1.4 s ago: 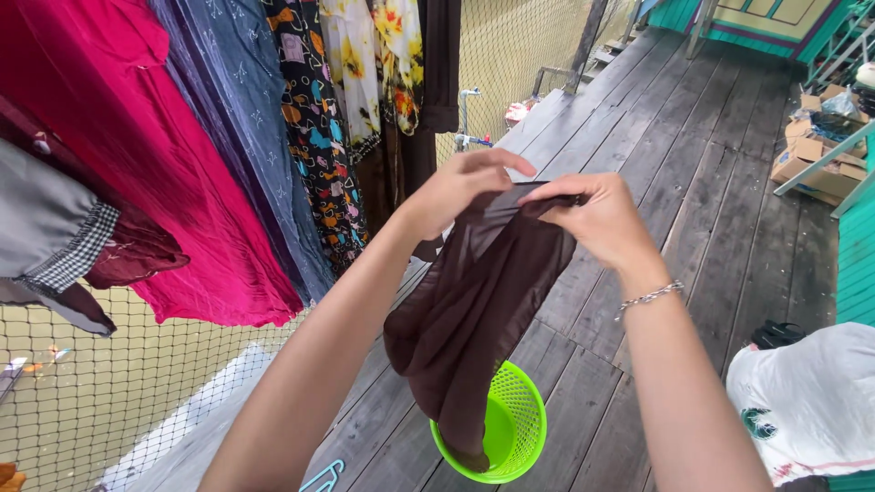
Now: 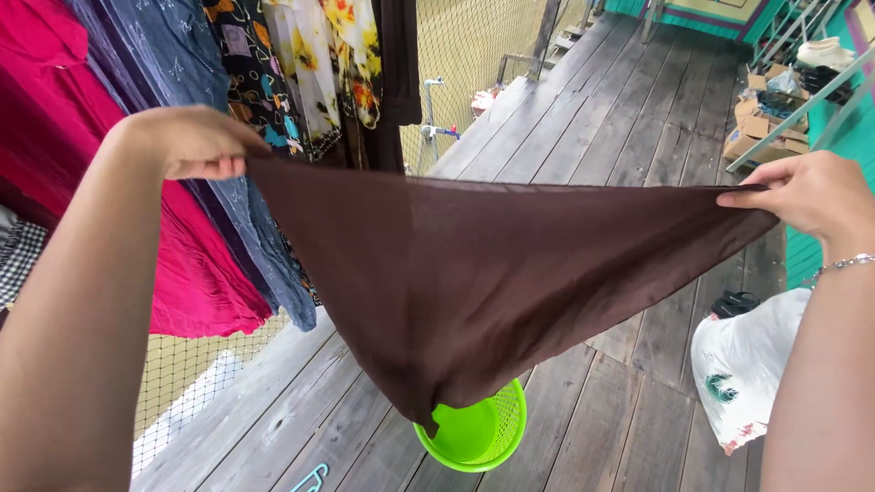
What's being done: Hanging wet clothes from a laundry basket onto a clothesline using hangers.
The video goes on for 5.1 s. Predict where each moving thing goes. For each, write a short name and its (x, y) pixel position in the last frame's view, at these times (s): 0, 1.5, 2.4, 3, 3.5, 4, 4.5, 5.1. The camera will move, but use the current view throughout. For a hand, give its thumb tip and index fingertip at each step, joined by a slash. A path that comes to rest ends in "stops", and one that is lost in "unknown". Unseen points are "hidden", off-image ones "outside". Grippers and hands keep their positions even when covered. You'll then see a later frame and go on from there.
dark brown scarf: (458, 280) (476, 326) (469, 330) (480, 300) (493, 293) (488, 282) (450, 337) (470, 328)
left hand: (246, 151)/(266, 143) (516, 215)/(513, 224) (510, 228)/(519, 217) (340, 236)/(332, 214) (271, 179)/(279, 178) (280, 119)/(283, 113) (447, 170)/(468, 138) (496, 216)/(515, 174)
right hand: (722, 202)/(754, 195) (519, 237)/(547, 220) (531, 260)/(533, 251) (741, 197)/(751, 183) (800, 194)/(799, 189) (803, 223)/(807, 220) (557, 255)/(550, 249) (530, 204)/(521, 192)

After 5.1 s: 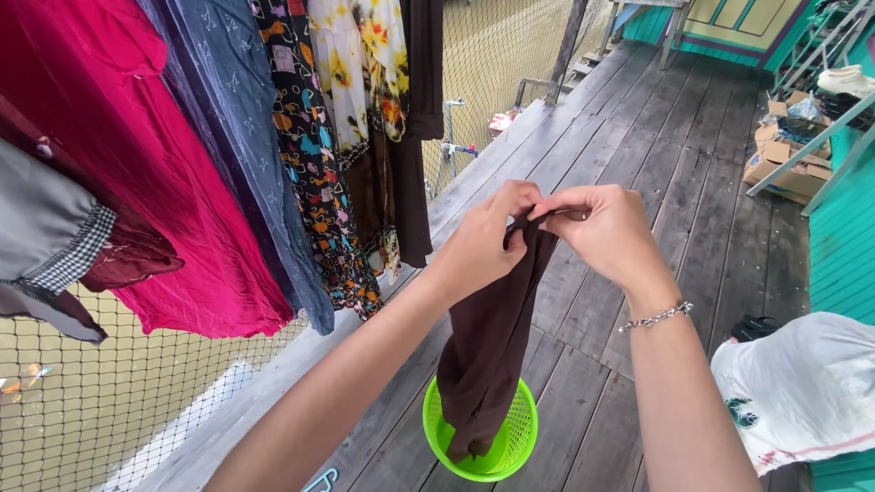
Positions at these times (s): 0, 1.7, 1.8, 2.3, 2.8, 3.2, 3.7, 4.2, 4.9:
dark brown scarf: (489, 342) (245, 231) (208, 278) (197, 412) (170, 465) (210, 489) (240, 473) (237, 461) (196, 439)
mint green plastic hanger: (321, 482) (321, 482) (321, 482) (321, 482) (321, 482) (321, 482) (321, 482) (369, 417) (294, 323)
left hand: (516, 234)/(536, 195) outside outside (156, 326)/(175, 308) (189, 369)/(195, 338) outside/(219, 488) (242, 475)/(245, 465) (240, 463)/(246, 453) (201, 410)/(209, 396)
right hand: (549, 223)/(540, 212) outside outside (271, 192)/(254, 192) (163, 270)/(148, 266) (320, 413)/(318, 412) (319, 475)/(309, 471) (275, 460)/(258, 450) (275, 340)/(264, 345)

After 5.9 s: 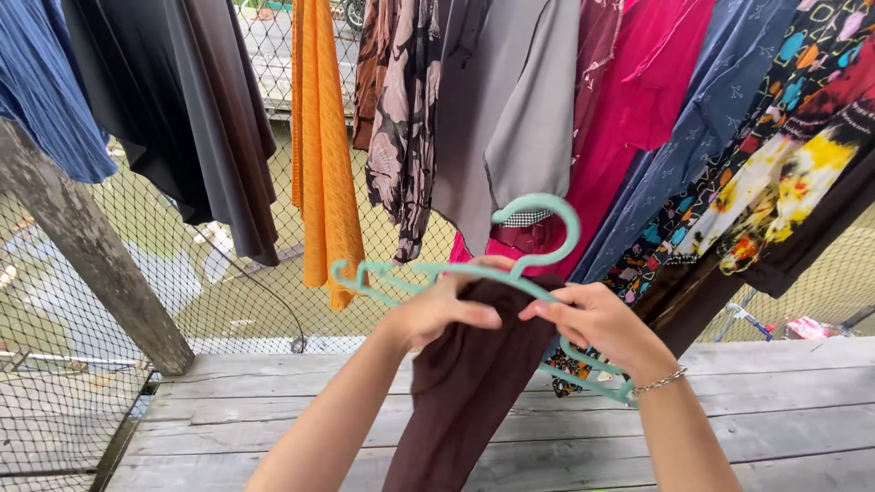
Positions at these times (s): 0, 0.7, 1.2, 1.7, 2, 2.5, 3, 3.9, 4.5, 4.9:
dark brown scarf: (468, 390) (485, 388) (484, 371) (517, 295) (539, 346) (454, 389) (430, 380) (452, 347) (460, 363) (427, 380)
mint green plastic hanger: (503, 280) (521, 315) (492, 337) (459, 361) (454, 349) (514, 295) (491, 309) (459, 293) (444, 287) (483, 314)
left hand: (495, 316)/(505, 273) (468, 251)/(470, 273) (444, 278)/(453, 295) (437, 295)/(442, 322) (420, 270)/(417, 276) (472, 258)/(476, 259) (439, 261)/(454, 265) (436, 256)/(464, 247) (455, 247)/(478, 238) (462, 229)/(470, 230)
right hand: (541, 306)/(526, 320) (499, 312)/(510, 294) (521, 279)/(533, 288) (631, 197)/(612, 196) (703, 295)/(684, 287) (522, 407)/(531, 396) (494, 302)/(493, 302) (533, 281)/(522, 280) (529, 306)/(545, 298) (428, 332)/(447, 297)

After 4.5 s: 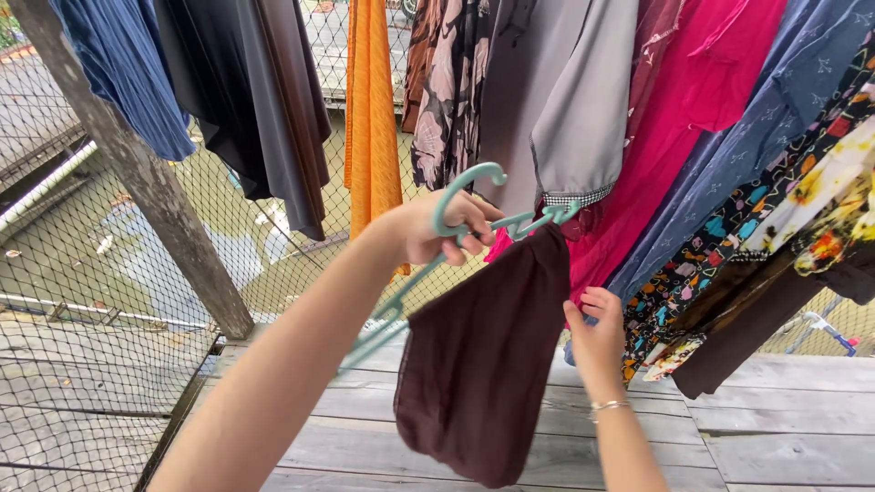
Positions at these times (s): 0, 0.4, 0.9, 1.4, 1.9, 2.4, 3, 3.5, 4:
dark brown scarf: (485, 355) (453, 370) (461, 370) (480, 352) (503, 341) (477, 374) (497, 387) (420, 353) (230, 249)
mint green plastic hanger: (444, 253) (500, 295) (510, 273) (535, 228) (599, 223) (550, 213) (516, 234) (381, 194) (155, 43)
left hand: (487, 236)/(513, 228) (498, 219)/(505, 221) (483, 207)/(482, 196) (423, 221)/(428, 217) (440, 220)/(422, 238) (550, 330)/(559, 315) (569, 339)/(557, 331) (425, 294)/(414, 295) (121, 125)/(151, 114)
right hand: (566, 305)/(584, 298) (456, 322)/(478, 288) (529, 322)/(514, 321) (563, 276)/(554, 282) (647, 274)/(631, 289) (593, 261)/(583, 271) (556, 279)/(549, 288) (405, 228)/(398, 233) (129, 5)/(114, 24)

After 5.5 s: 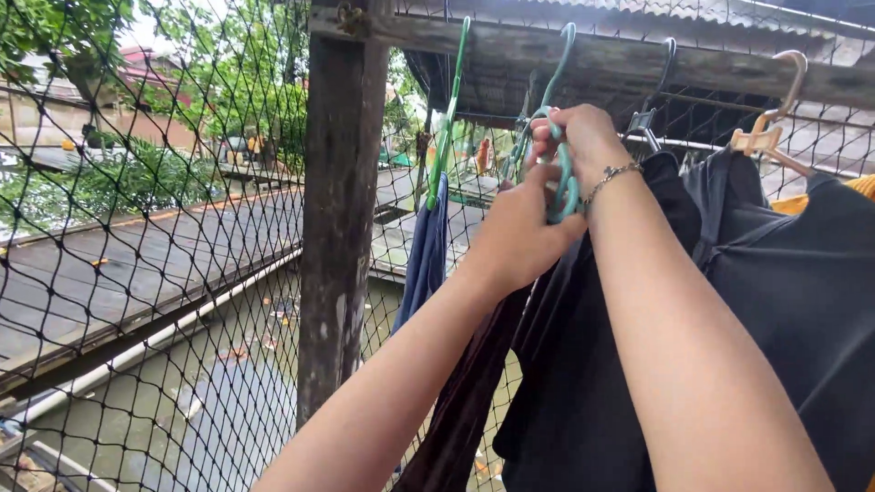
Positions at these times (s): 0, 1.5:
dark brown scarf: (465, 396) outside
left hand: (580, 217)/(558, 174) outside

